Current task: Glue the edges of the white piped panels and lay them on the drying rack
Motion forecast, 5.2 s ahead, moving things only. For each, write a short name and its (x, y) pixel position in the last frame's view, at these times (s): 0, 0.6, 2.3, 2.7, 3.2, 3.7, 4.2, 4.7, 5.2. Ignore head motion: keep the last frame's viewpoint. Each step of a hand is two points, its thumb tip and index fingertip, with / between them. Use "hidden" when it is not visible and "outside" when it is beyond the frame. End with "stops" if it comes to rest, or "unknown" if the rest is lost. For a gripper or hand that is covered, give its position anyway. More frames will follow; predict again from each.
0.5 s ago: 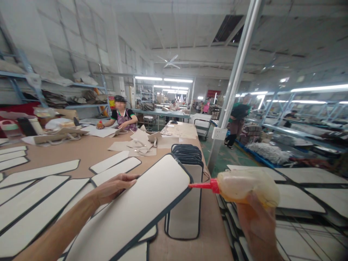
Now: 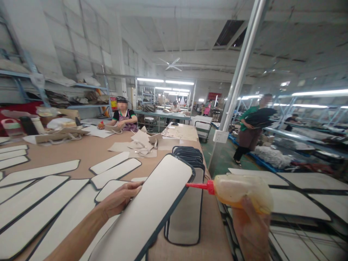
white panel with dark piping: (147, 209) (149, 210) (145, 206) (146, 199) (142, 187) (155, 194) (158, 193) (156, 193) (151, 194)
glue bottle with red nozzle: (239, 192) (227, 193) (208, 200) (200, 205) (196, 213) (208, 170) (195, 203) (184, 213) (189, 206)
left hand: (146, 189)/(152, 183) (147, 189)/(153, 185) (146, 179)/(147, 180) (144, 175)/(147, 174) (138, 170)/(139, 167) (148, 173)/(150, 167) (154, 179)/(155, 169) (145, 191)/(155, 171) (139, 191)/(150, 172)
right hand: (242, 191)/(250, 185) (230, 191)/(237, 183) (208, 202)/(213, 186) (200, 207)/(208, 192) (200, 208)/(199, 199) (208, 168)/(216, 161) (198, 201)/(206, 185) (189, 209)/(195, 191) (193, 200)/(199, 185)

